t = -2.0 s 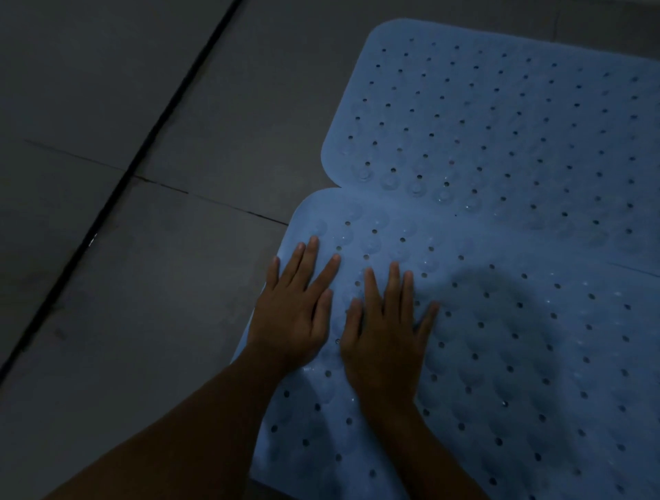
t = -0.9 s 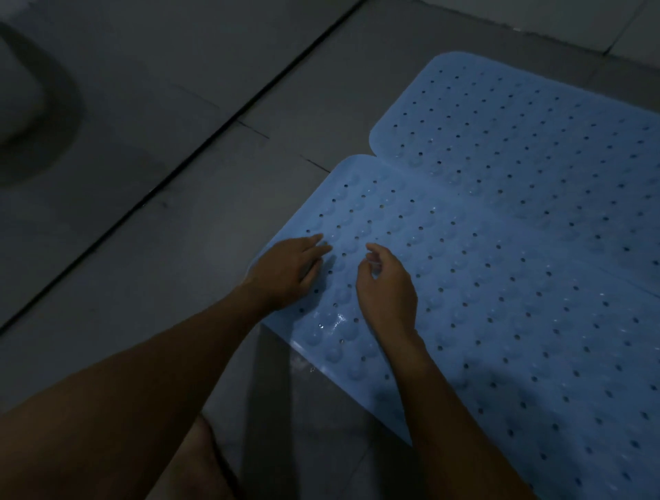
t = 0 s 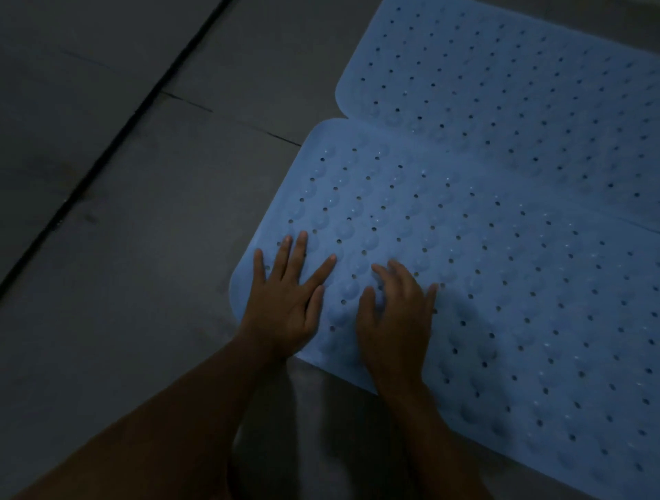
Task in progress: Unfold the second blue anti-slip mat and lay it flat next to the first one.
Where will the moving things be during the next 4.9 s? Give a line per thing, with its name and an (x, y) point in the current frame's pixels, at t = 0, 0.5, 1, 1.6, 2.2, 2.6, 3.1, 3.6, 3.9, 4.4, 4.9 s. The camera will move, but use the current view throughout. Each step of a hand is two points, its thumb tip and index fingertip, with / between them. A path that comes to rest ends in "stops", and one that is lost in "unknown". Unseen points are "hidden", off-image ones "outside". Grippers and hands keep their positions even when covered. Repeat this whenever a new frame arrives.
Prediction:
left hand: (319, 286)/(327, 251) (318, 284)/(328, 250) (319, 286)/(328, 253) (321, 288)/(328, 252) (327, 290)/(329, 253) (469, 358)/(471, 316) (486, 358)/(501, 320) (482, 359)/(492, 319) (486, 360)/(490, 319) (484, 359)/(485, 319) (485, 358)/(493, 323)
right hand: (371, 289)/(378, 266) (349, 292)/(370, 264) (346, 293)/(372, 263) (347, 294)/(368, 265) (376, 293)/(378, 272) (546, 343)/(543, 323) (574, 372)/(578, 351) (522, 358)/(544, 335) (518, 357)/(543, 334) stops

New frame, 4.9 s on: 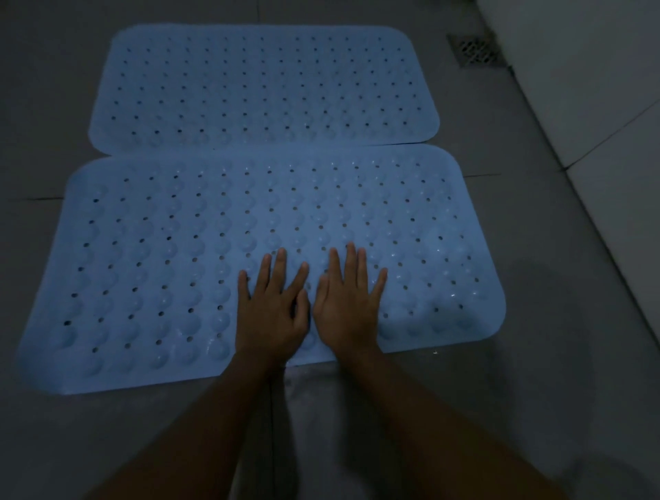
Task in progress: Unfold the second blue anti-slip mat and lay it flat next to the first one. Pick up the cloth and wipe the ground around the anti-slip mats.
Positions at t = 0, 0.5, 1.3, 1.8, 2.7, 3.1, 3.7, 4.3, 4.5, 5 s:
left hand: (302, 294)/(301, 264) (321, 299)/(315, 287) (410, 275)/(394, 244) (410, 275)/(395, 243) (407, 277)/(392, 245) (411, 278)/(394, 245) (314, 10)/(305, 16) unknown
right hand: (325, 277)/(339, 250) (378, 274)/(383, 254) (453, 269)/(452, 252) (443, 263)/(449, 241) (435, 263)/(447, 239) (435, 261)/(444, 238) (373, 25)/(368, 19) unknown

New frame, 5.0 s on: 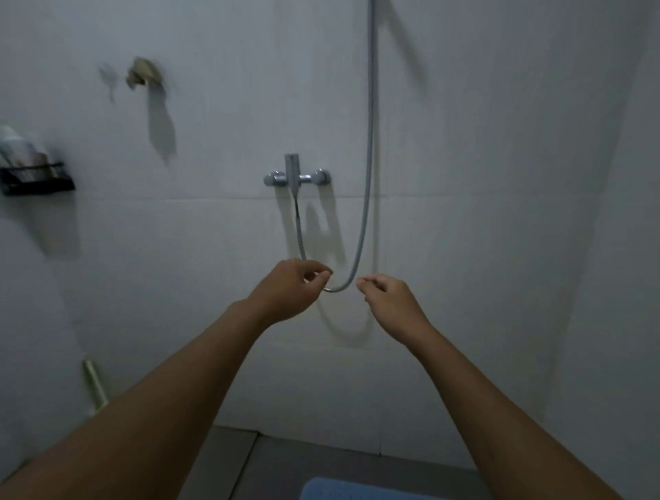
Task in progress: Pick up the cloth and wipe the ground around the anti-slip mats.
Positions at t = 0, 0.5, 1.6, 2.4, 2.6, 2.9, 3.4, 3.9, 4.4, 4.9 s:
small tan cloth: (144, 72) (144, 72) (144, 72) (147, 75) (139, 56) (146, 60) (176, 113) (204, 178) (242, 258) (352, 348)
left hand: (326, 273)/(330, 274) (158, 145)/(176, 152) (105, 76)/(111, 81) (131, 75)/(138, 79) (120, 58)/(124, 60) (133, 68)/(134, 53) (166, 98)/(177, 107) (192, 158)/(189, 159) (223, 249)/(221, 251) (340, 325)/(335, 326)
right hand: (357, 280)/(353, 282) (216, 153)/(211, 165) (140, 78)/(140, 84) (139, 62)/(146, 63) (139, 48)/(141, 46) (144, 54)/(145, 52) (175, 96)/(169, 89) (204, 168)/(207, 157) (242, 242)/(251, 248) (351, 327)/(354, 341)

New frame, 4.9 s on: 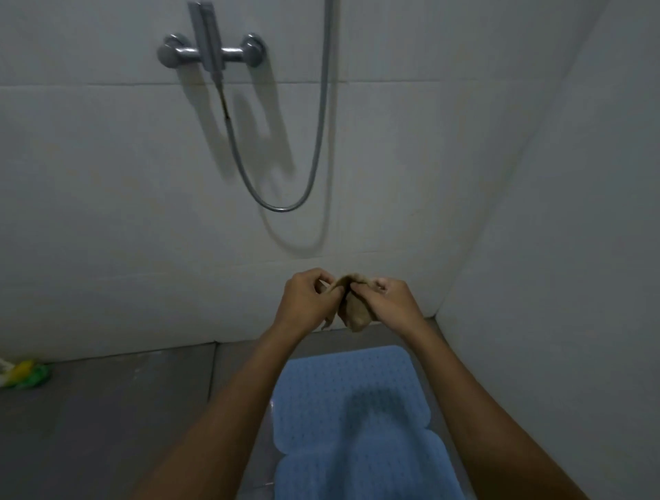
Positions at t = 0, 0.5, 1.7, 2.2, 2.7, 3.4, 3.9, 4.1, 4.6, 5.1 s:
small tan cloth: (353, 302) (427, 290) (371, 334) (368, 339) (348, 341) (345, 342) (319, 345) (307, 347) (299, 347) (283, 348)
left hand: (342, 286)/(338, 289) (410, 286)/(417, 284) (333, 364)/(308, 355) (332, 366)/(303, 358) (332, 366)/(303, 357) (310, 372)/(283, 365) (311, 377)/(283, 365) (311, 382)/(283, 366) stops
right hand: (352, 283)/(356, 296) (425, 283)/(412, 290) (374, 335)/(374, 326) (360, 341)/(368, 334) (339, 348)/(344, 342) (339, 344)/(344, 342) (314, 352)/(317, 345) (303, 352)/(303, 342) (297, 354)/(296, 344) (283, 357)/(278, 348)

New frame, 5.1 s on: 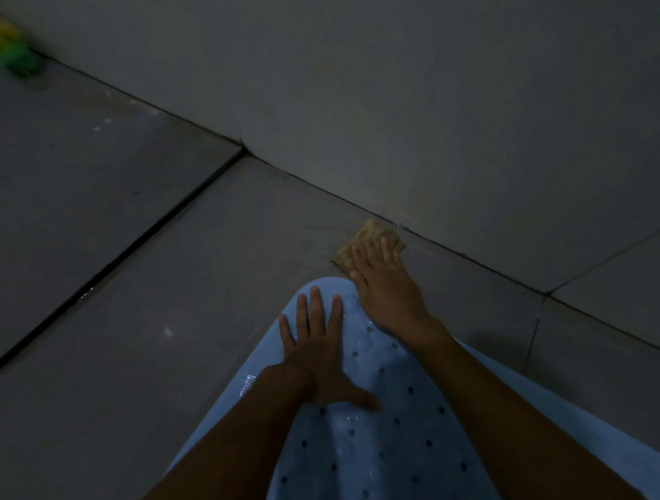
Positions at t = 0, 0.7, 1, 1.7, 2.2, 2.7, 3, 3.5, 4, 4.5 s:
small tan cloth: (368, 247) (316, 239) (316, 239) (323, 233) (286, 287) (257, 325) (222, 366) (131, 473) outside (144, 494)
left hand: (378, 405)/(338, 292) (375, 399)/(337, 292) (302, 293)/(309, 280) (330, 251)/(333, 228) (286, 314)/(295, 280) (257, 361)/(268, 314) (224, 412)/(240, 356) outside/(171, 446) outside/(144, 492) outside/(160, 484)
right hand: (356, 269)/(358, 241) (399, 301)/(387, 294) (362, 327)/(364, 301) (359, 327)/(367, 305) (358, 323)/(367, 299) (360, 320)/(370, 295) (324, 370)/(341, 344) outside/(259, 475) outside/(262, 471) outside

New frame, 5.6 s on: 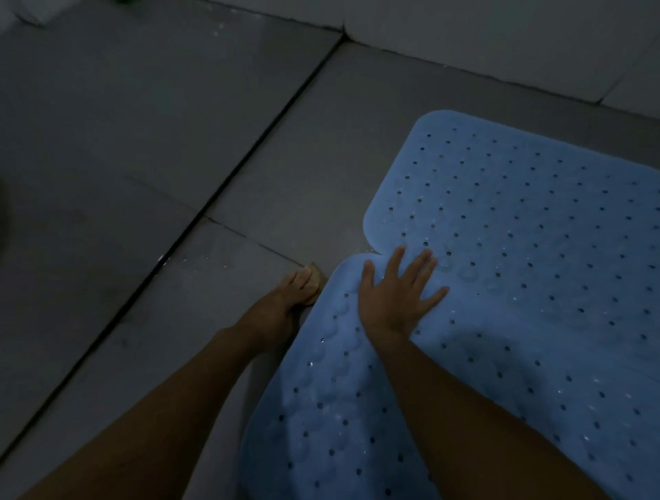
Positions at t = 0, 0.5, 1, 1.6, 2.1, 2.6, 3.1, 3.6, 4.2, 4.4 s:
small tan cloth: (306, 285) (283, 323) (265, 355) (265, 357) (215, 448) outside outside outside outside outside
left hand: (289, 309)/(305, 273) (275, 351)/(293, 309) (261, 384)/(278, 339) (271, 384)/(283, 341) (202, 490)/(234, 420) outside/(234, 495) outside outside (330, 496)/(313, 428) outside/(317, 429)
right hand: (372, 264)/(405, 250) (371, 277)/(395, 258) (307, 410)/(341, 373) (311, 404)/(344, 372) (344, 474)/(372, 427) outside/(377, 448) outside/(432, 478) outside/(438, 480) outside outside

